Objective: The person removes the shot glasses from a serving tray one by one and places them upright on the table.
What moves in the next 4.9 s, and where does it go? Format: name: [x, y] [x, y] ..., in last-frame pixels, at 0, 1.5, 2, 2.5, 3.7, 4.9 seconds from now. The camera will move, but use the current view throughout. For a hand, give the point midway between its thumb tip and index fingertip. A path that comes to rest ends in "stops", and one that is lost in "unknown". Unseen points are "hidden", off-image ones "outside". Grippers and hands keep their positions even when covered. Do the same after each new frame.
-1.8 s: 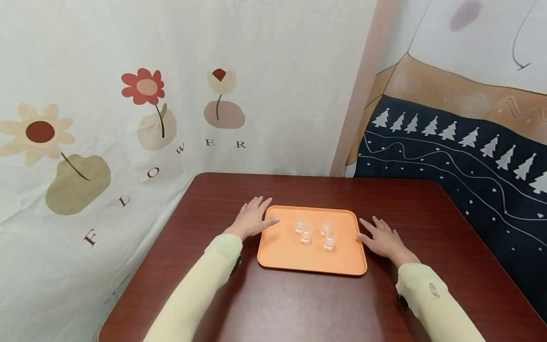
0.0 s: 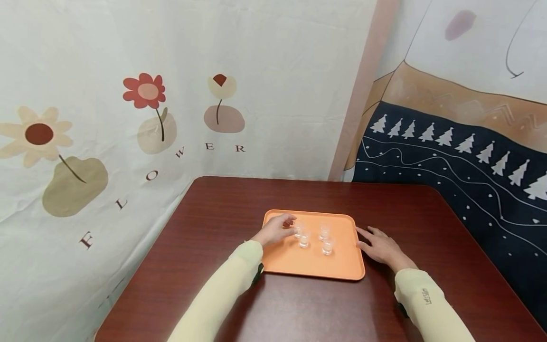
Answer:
clear shot glass: [297, 230] [282, 216] [267, 207] [247, 208] [237, 213] hidden
left hand: [290, 225] [274, 215] [261, 208] [239, 208] [227, 207] [251, 194]

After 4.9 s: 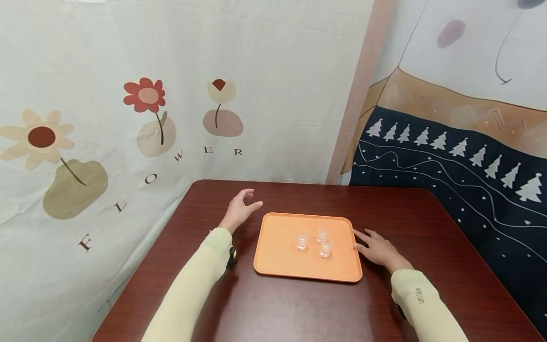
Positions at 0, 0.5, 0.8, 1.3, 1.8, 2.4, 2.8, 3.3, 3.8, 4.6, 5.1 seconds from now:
clear shot glass: [303, 243] [303, 243] [303, 243] [303, 243] [303, 243] [302, 243] [302, 242] [297, 237] [287, 231] [264, 227] [245, 225]
left hand: [250, 197] [266, 204] [274, 210] [281, 221] [289, 230] [295, 238] [296, 240] [291, 236] [281, 230] [258, 226] [238, 223]

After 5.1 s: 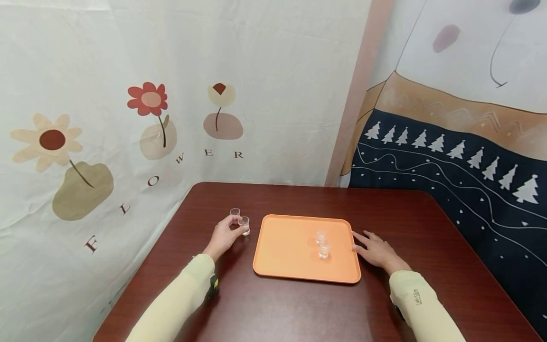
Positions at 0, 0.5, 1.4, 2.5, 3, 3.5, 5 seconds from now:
clear shot glass: [244, 226] [234, 226] [233, 228] hidden [233, 227] stops
left hand: [238, 225] [226, 224] [225, 220] [251, 206] [280, 219] [307, 240] [317, 248]

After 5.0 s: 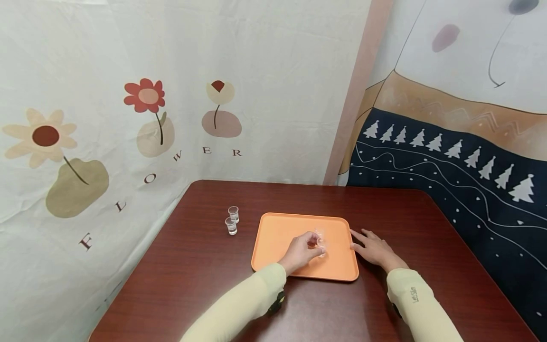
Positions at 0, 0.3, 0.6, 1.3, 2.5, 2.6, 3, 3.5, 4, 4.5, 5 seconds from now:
clear shot glass: [321, 248] [317, 246] [309, 241] [290, 238] [252, 234] [249, 234] [235, 237] [228, 238] stops
left hand: [316, 247] [312, 245] [304, 240] [284, 233] [245, 233] [241, 234] [227, 235] [219, 237] [216, 229] [234, 211] [263, 206]

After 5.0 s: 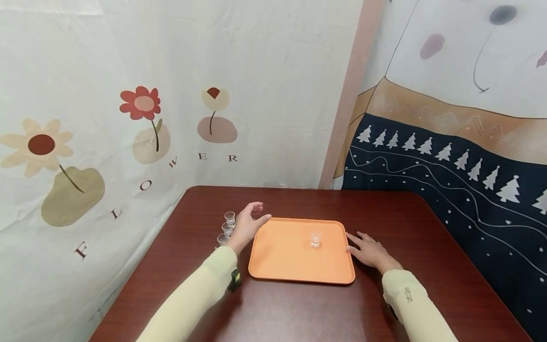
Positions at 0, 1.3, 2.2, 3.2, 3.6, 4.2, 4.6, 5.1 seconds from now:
clear shot glass: [316, 240] [316, 240] [316, 240] [312, 238] [306, 236] [295, 233] [287, 232] [276, 234]
left hand: [259, 210] [308, 231] [310, 237] [306, 234] [301, 232] [289, 232] [281, 231] [269, 233]

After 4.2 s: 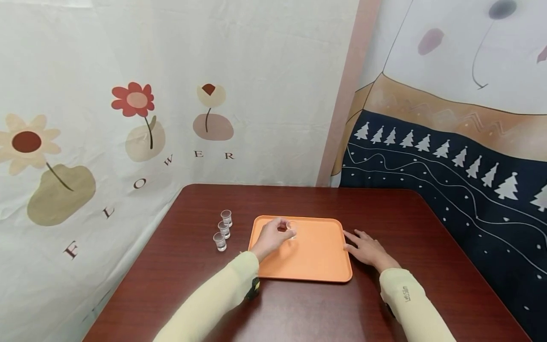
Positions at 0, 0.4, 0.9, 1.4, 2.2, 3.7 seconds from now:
clear shot glass: [291, 232] [283, 231] [272, 233] [256, 237] [237, 245] [217, 259]
left hand: [285, 230] [277, 230] [265, 232] [250, 236] [230, 245] [210, 256]

